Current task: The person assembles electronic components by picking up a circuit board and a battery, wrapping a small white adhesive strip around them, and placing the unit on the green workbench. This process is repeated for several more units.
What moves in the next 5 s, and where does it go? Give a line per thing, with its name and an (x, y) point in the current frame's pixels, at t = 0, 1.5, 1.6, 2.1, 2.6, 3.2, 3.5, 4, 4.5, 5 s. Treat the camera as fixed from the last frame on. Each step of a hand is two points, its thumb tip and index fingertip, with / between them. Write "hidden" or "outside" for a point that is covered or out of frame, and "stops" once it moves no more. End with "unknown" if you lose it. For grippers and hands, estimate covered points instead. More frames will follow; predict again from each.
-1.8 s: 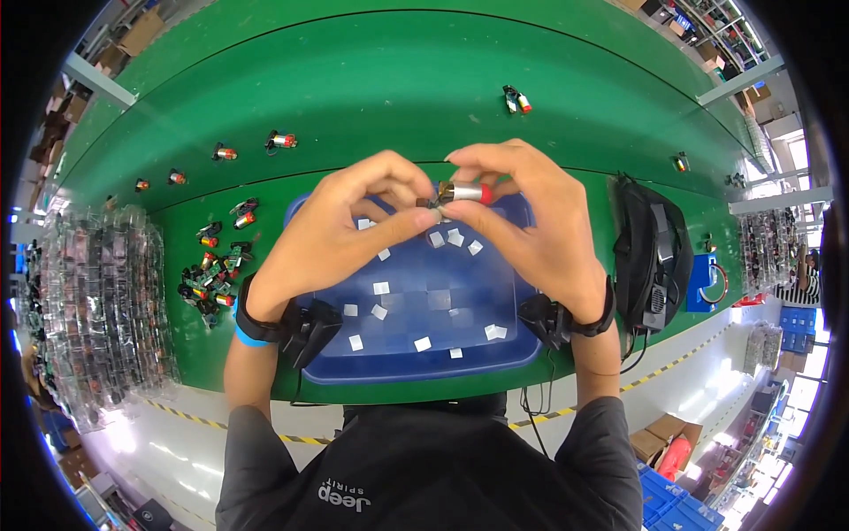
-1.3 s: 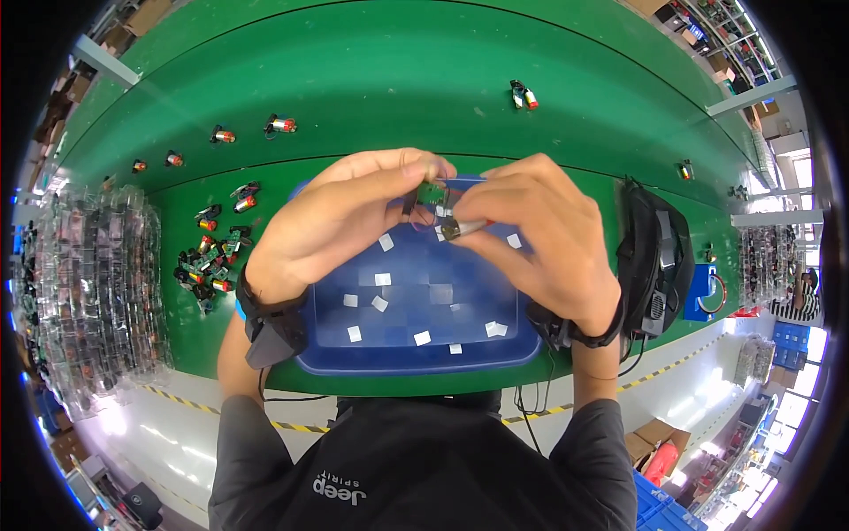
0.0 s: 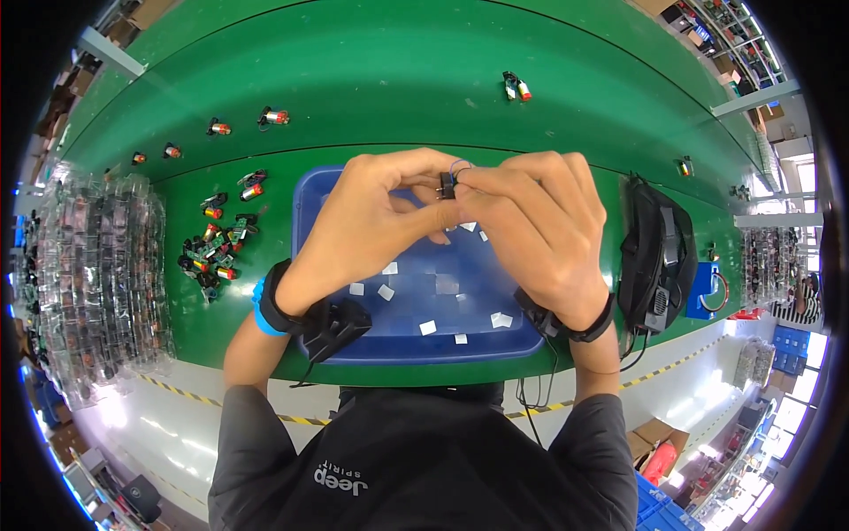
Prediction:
red-tipped battery and circuit board unit: (448, 187) (418, 135) (403, 122) (308, 118) (278, 121) stops
red-tipped battery and circuit board unit: (516, 88) (516, 88) (516, 88) (491, 85) (453, 120) (461, 114) (467, 127) (495, 113) (498, 113) (502, 114)
left hand: (463, 205)/(466, 172) (433, 141)/(428, 106) (418, 129)/(413, 98) (313, 98)/(294, 76) (446, 141)/(455, 133) (459, 142)/(473, 117) (461, 164)/(457, 132) (505, 153)/(481, 155) (518, 100)/(476, 108) (511, 158)/(482, 151)
right hand: (485, 211)/(478, 193) (481, 141)/(447, 153) (482, 136)/(448, 149) (498, 85)/(514, 88) (462, 124)/(473, 108) (488, 135)/(488, 120) (492, 138)/(489, 128) (516, 139)/(511, 119) (532, 103)/(541, 103) (540, 142)/(535, 130)

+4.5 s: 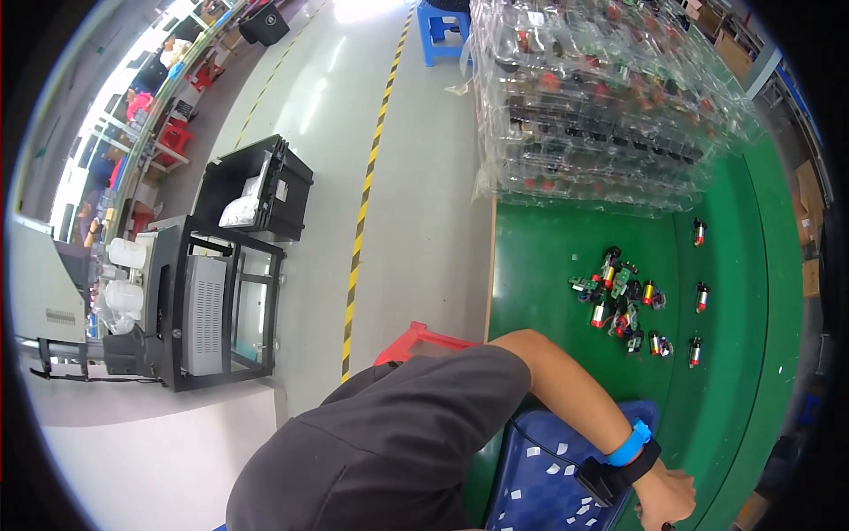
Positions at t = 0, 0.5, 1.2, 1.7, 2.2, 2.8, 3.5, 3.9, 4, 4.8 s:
left hand: outside/(659, 519) outside/(635, 528) outside outside outside outside outside outside outside outside

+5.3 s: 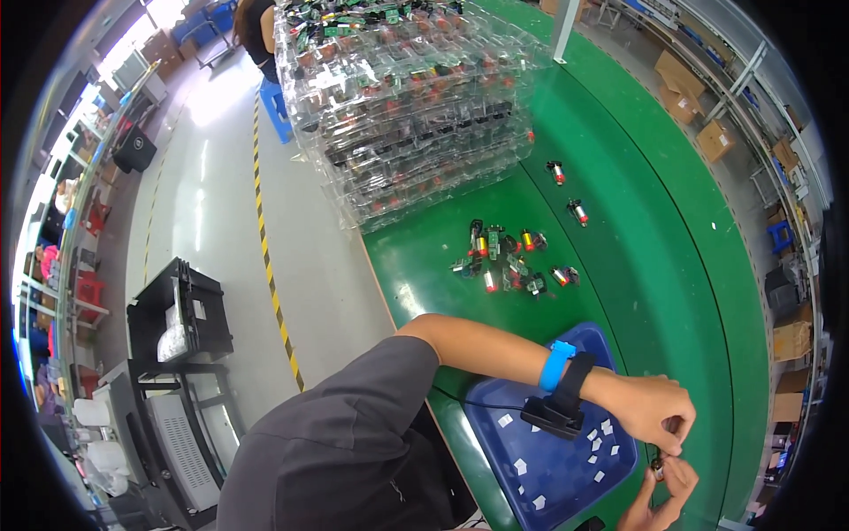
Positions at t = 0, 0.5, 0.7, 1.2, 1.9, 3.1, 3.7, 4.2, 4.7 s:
red-tipped battery and circuit board unit: (659, 463) (667, 466) (664, 471) (660, 456) (659, 476) (636, 433) (637, 447) (638, 433) (629, 444)
left hand: (676, 451)/(674, 443) (676, 448)/(668, 444) (658, 464)/(656, 464) (646, 465)/(656, 460) (648, 489)/(658, 468) (660, 474)/(685, 440) (644, 469)/(682, 455) (658, 457)/(683, 448) (663, 459)/(664, 458)
right hand: (657, 470)/(672, 462) (662, 471)/(678, 465) (660, 477)/(675, 471) (656, 474)/(667, 468) (659, 480)/(673, 475) (654, 472)/(667, 466) (661, 473)/(660, 463) (652, 468)/(654, 461) (643, 471)/(673, 463)

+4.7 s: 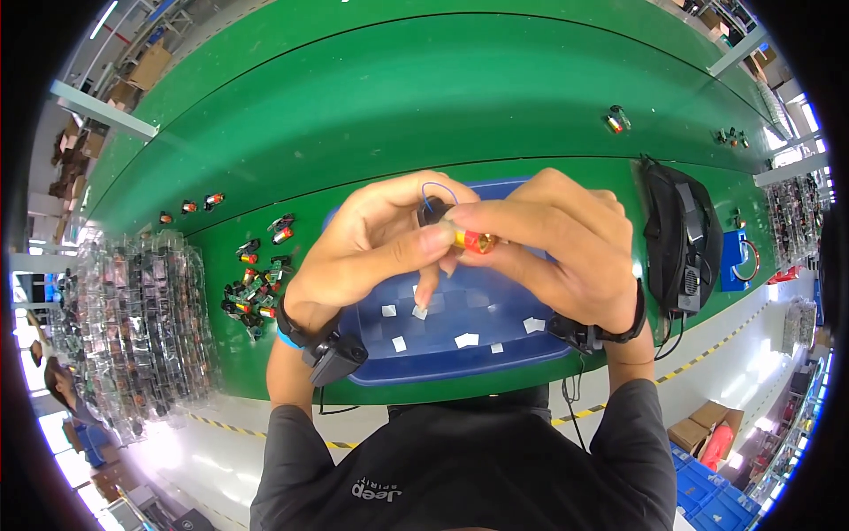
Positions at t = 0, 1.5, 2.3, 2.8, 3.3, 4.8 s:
red-tipped battery and circuit board unit: (458, 231) (267, 181) stops
red-tipped battery and circuit board unit: (281, 230) hidden (468, 160) (486, 128) (483, 161) (458, 172)
small white adhesive backing square: hidden hidden hidden (464, 174) (500, 205) (451, 380)
left hand: (447, 229)/(475, 204) (308, 211)/(305, 201) (446, 147)/(461, 146) (462, 145)/(471, 134) (443, 186)/(452, 185) (448, 186)/(455, 176)
right hand: (476, 250)/(468, 207) (510, 206)/(549, 217) (479, 236)/(453, 180) (542, 164)/(532, 128) (506, 206)/(502, 175) (488, 204)/(478, 172)

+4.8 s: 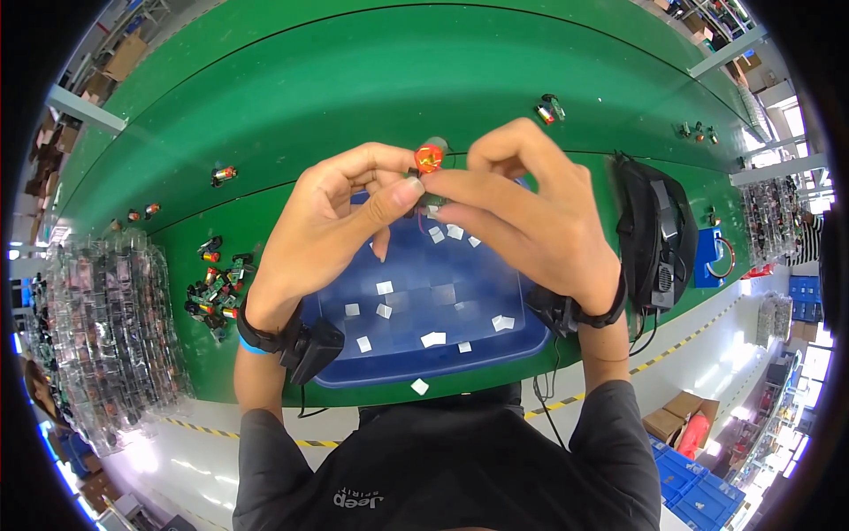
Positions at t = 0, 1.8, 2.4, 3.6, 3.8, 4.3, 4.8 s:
red-tipped battery and circuit board unit: (428, 166) hidden (383, 134) (406, 197) (414, 212) (391, 242) (371, 215)
small white adhesive backing square: (421, 386) hidden (457, 254) hidden hidden hidden hidden
right hand: (459, 199)/(448, 166) (436, 395)/(427, 384) (487, 232)/(477, 219) (446, 211)/(425, 193) (442, 236)/(423, 218) (391, 227)/(422, 205) (392, 187)/(408, 178)

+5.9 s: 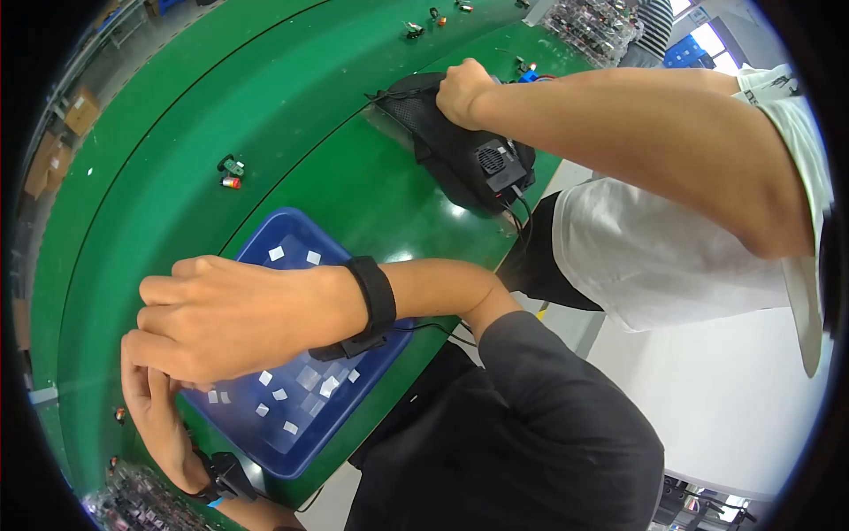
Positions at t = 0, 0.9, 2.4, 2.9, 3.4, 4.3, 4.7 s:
red-tipped battery and circuit board unit: hidden hidden (169, 383) (164, 378) (166, 373) (174, 369) (207, 348)
left hand: (154, 351)/(161, 343) (146, 360)/(144, 332) (197, 397)/(153, 351) (195, 381)/(148, 352) (192, 380)/(148, 351) (186, 381)/(159, 349) (204, 391)/(220, 356)
right hand: (181, 369)/(164, 342) (197, 364)/(193, 342) (204, 394)/(154, 361) (176, 375)/(153, 344) (178, 376)/(173, 361) (190, 373)/(181, 347) (258, 371)/(204, 319)

